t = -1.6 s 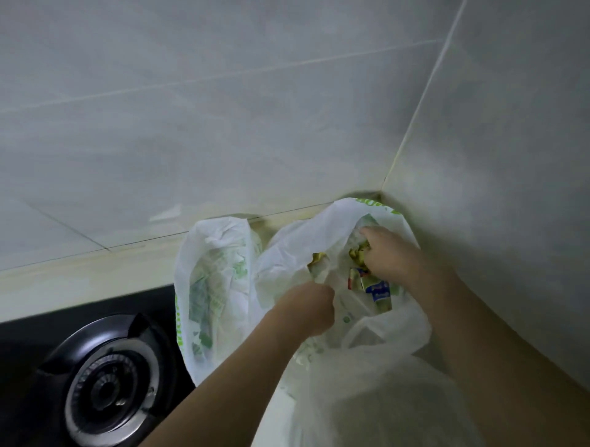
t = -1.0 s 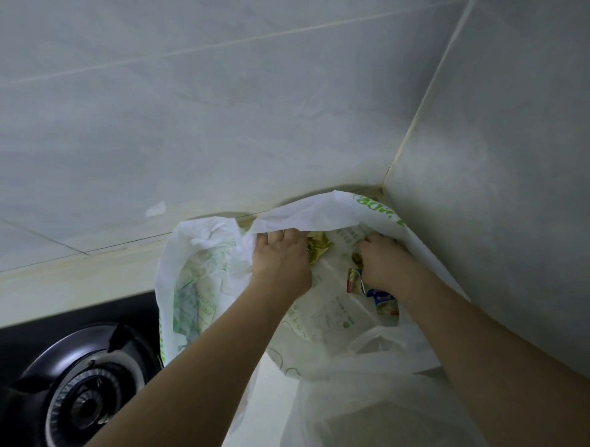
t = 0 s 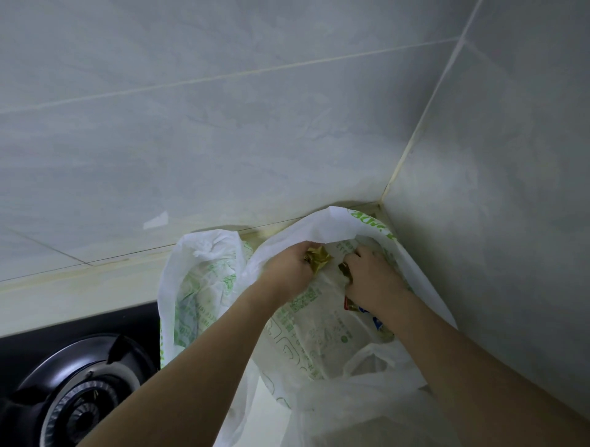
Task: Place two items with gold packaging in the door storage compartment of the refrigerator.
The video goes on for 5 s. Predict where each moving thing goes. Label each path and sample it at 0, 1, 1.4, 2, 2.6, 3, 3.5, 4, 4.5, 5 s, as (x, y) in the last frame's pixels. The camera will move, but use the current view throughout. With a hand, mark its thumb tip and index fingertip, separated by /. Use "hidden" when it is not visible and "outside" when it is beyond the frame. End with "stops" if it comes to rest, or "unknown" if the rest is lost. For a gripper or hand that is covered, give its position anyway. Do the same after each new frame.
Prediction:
gold foil packet: (318, 257) (323, 288) (303, 314) outside hidden hidden hidden hidden hidden hidden
gold foil packet: (347, 269) (368, 279) (376, 296) (183, 441) hidden hidden hidden hidden hidden hidden
left hand: (299, 262)/(321, 242) (321, 321)/(322, 295) (320, 343)/(305, 299) outside unknown
right hand: (349, 281)/(349, 269) (360, 289)/(363, 264) (371, 314)/(365, 273) outside/(157, 400) unknown

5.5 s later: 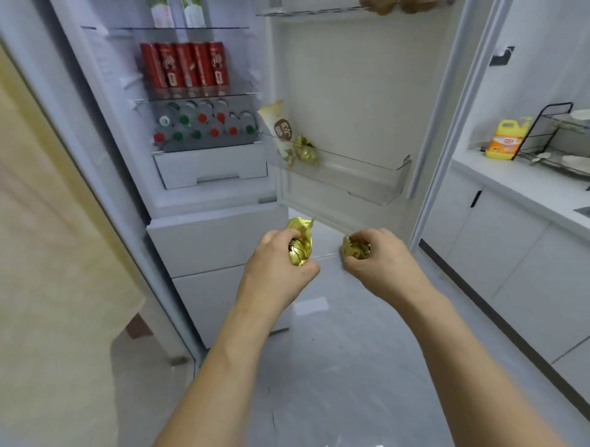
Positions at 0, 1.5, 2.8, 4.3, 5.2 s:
gold foil packet: (300, 241) (321, 112) (307, 146) (304, 144) (301, 152)
gold foil packet: (356, 249) (338, 125) (321, 148) stops
left hand: (313, 258)/(301, 228) (321, 117)/(315, 125) (306, 151)/(306, 155) (301, 136)/(301, 139) (195, 142)/(177, 127)
right hand: (347, 253)/(347, 235) (338, 140)/(341, 137) (316, 161)/(331, 162) (318, 148)/(318, 149) (224, 147)/(229, 130)

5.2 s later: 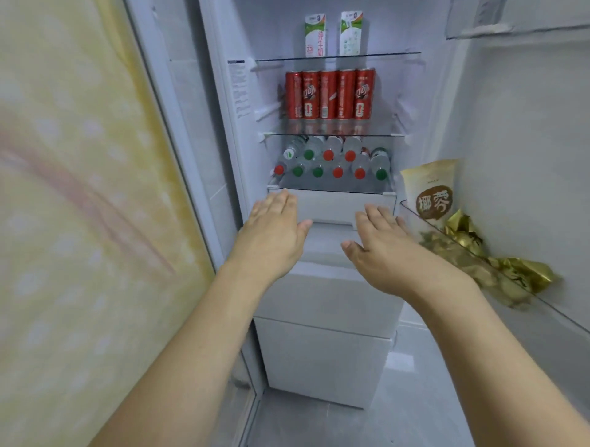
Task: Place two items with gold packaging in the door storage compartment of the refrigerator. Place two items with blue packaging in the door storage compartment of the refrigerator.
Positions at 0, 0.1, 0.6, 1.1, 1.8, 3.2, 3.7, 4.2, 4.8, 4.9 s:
left hand: (306, 218)/(290, 191) (276, 221)/(262, 194) (162, 228)/(143, 202) (52, 266)/(17, 238) outside unknown
right hand: (345, 236)/(358, 205) (315, 238)/(329, 208) (196, 243)/(210, 211) (85, 272)/(92, 232) outside unknown

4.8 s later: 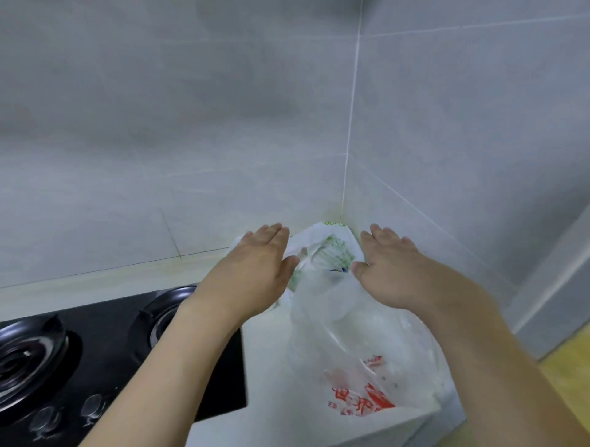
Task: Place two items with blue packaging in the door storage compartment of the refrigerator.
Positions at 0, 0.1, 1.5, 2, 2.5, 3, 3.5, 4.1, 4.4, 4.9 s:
small blue snack packet: hidden hidden (326, 267) (326, 267) (336, 271) (340, 274) (331, 272) (317, 273) stops
small blue snack packet: hidden hidden (332, 264) (334, 269) (346, 277) (347, 279) (344, 282) (338, 274) (338, 278) (337, 283)
left hand: (295, 250)/(286, 218) (287, 247)/(281, 218) (307, 276)/(305, 268) (308, 275)/(308, 269) (329, 276)/(333, 263) (336, 276)/(338, 267) (324, 276)/(326, 269) (312, 276)/(310, 273) (310, 276)/(307, 275) (313, 277)/(313, 271)
right hand: (353, 256)/(362, 225) (342, 251)/(350, 224) (334, 267)/(333, 267) (335, 273)/(335, 268) (344, 283)/(349, 274) (349, 283)/(349, 279) (349, 278)/(348, 270) (332, 272)/(340, 266) (334, 281)/(339, 274) (337, 285)/(340, 279)

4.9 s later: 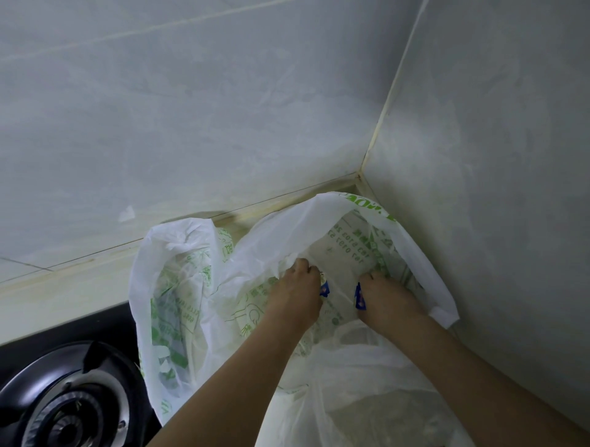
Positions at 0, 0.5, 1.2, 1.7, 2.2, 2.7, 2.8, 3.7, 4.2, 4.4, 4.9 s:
small blue snack packet: (324, 286) (321, 280) outside hidden hidden hidden hidden hidden hidden hidden hidden
small blue snack packet: (360, 297) (357, 279) outside hidden hidden hidden hidden hidden hidden hidden hidden
left hand: (316, 290)/(314, 273) (321, 288)/(306, 279) outside unknown
right hand: (360, 302)/(363, 285) (359, 289)/(364, 280) outside unknown

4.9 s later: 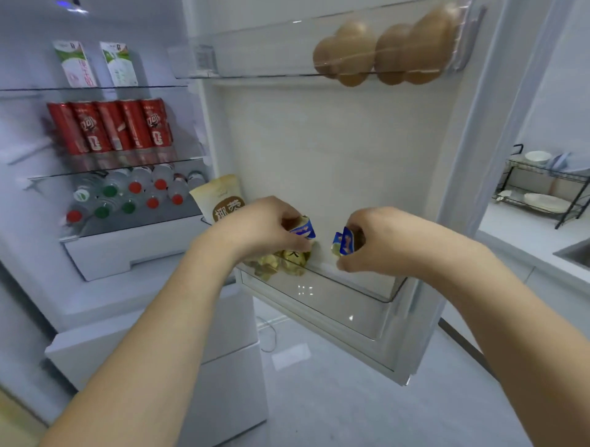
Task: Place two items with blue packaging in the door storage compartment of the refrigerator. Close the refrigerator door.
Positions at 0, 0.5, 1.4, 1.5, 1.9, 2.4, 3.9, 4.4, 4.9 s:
small blue snack packet: (302, 229) (317, 262) (321, 268) (317, 272) (317, 272) (317, 272) hidden hidden hidden
small blue snack packet: (345, 241) (338, 273) (332, 277) (330, 278) (335, 282) (335, 282) hidden hidden hidden
white refrigerator door: (336, 161) (336, 161) (336, 161) (336, 161) (336, 161) (336, 161) (259, 185) (173, 185) (124, 146)
left hand: (312, 243)/(290, 241) (311, 276)/(317, 263) (318, 272)/(322, 254) (322, 265)/(323, 246) (308, 244)/(289, 238) (390, 225)/(350, 182) (338, 289)/(233, 218) (96, 341)/outside outside
right hand: (340, 257)/(356, 247) (337, 283)/(350, 275) (326, 283)/(341, 275) (329, 274)/(338, 264) (326, 235)/(334, 224) (479, 161)/(462, 125) (394, 178)/(401, 122) (132, 246)/(82, 136) outside

